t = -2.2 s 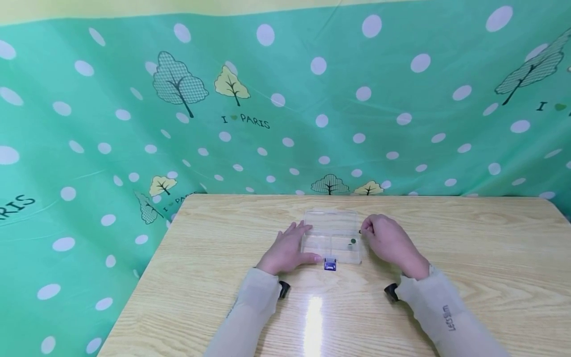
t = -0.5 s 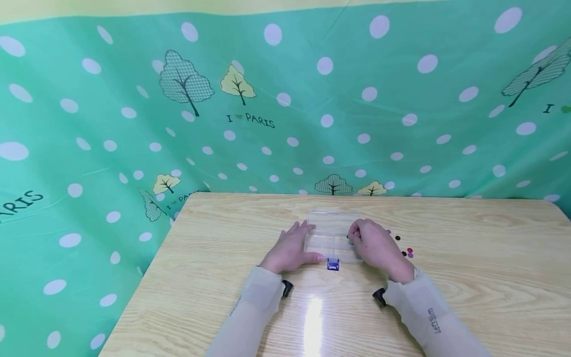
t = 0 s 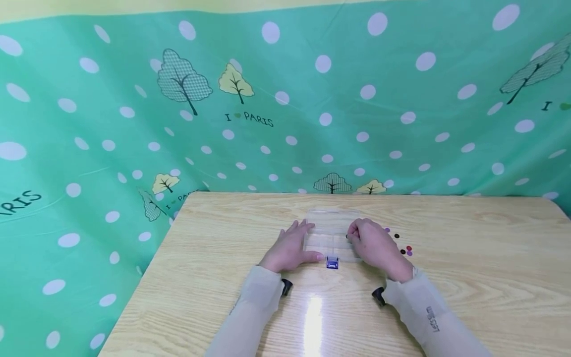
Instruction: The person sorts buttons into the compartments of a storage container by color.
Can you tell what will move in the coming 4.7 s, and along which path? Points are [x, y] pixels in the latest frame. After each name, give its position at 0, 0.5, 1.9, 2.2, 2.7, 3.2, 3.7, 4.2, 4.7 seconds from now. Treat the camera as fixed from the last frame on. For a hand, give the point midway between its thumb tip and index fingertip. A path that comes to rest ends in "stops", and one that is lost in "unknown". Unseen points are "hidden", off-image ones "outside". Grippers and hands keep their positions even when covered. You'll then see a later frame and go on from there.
right hand: [348, 237] [348, 239] [359, 236] [367, 233] [376, 227] [379, 228] [383, 232] [383, 236] [382, 240]

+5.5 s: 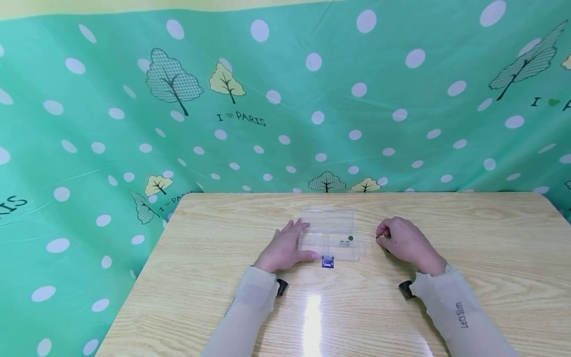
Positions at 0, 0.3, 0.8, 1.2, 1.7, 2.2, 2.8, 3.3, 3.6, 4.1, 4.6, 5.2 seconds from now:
red button: [377, 237] [378, 237] [378, 237] hidden hidden hidden [364, 237] [360, 238] [358, 239] [357, 241] [354, 243] [352, 248]
right hand: [376, 241] [376, 241] [377, 242] [376, 240] [372, 239] [371, 237] [365, 238] [361, 240] [359, 242] [357, 244] [353, 247] [352, 251]

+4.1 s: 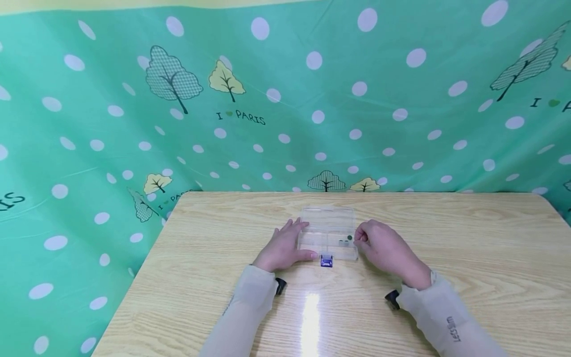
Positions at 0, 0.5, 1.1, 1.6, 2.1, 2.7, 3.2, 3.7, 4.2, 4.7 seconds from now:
red button: [356, 241] [353, 243] [352, 247] stops
right hand: [356, 244] [353, 247] [351, 250] [350, 251] [351, 251] [350, 251] [360, 240] [378, 230] [388, 231] [387, 238]

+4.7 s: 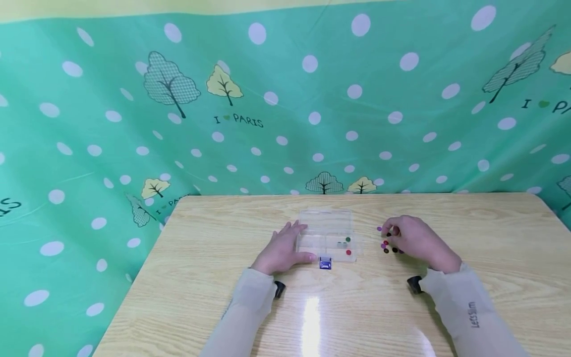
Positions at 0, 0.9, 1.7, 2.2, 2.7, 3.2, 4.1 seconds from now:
red button: [385, 243] [385, 241] [383, 241] [382, 240] [377, 238] [372, 238] [358, 242]
right hand: [385, 239] [385, 244] [384, 242] [381, 240] [378, 239] [373, 237] [358, 241]

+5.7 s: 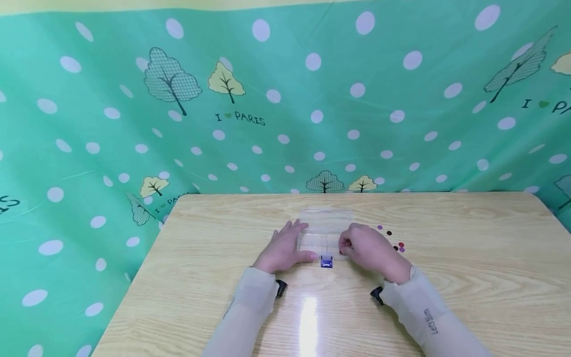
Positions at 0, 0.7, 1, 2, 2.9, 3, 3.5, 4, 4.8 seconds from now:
right hand: [340, 253] [343, 254] [343, 254] [365, 243] [391, 235] [393, 236] [399, 244] stops

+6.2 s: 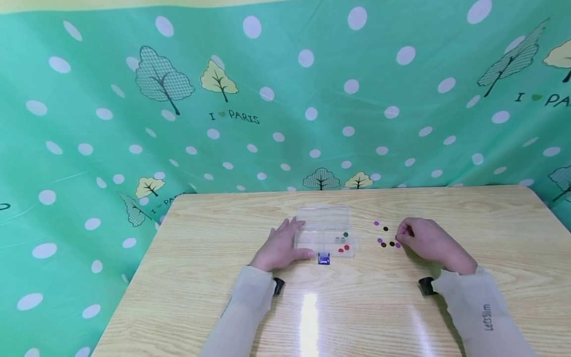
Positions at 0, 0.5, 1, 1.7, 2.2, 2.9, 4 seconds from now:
red button: [397, 238] [388, 235] [379, 233] [363, 230] [350, 232] [340, 239] [337, 246]
right hand: [398, 239] [388, 237] [381, 233] [364, 231] [351, 232] [341, 242] [336, 245]

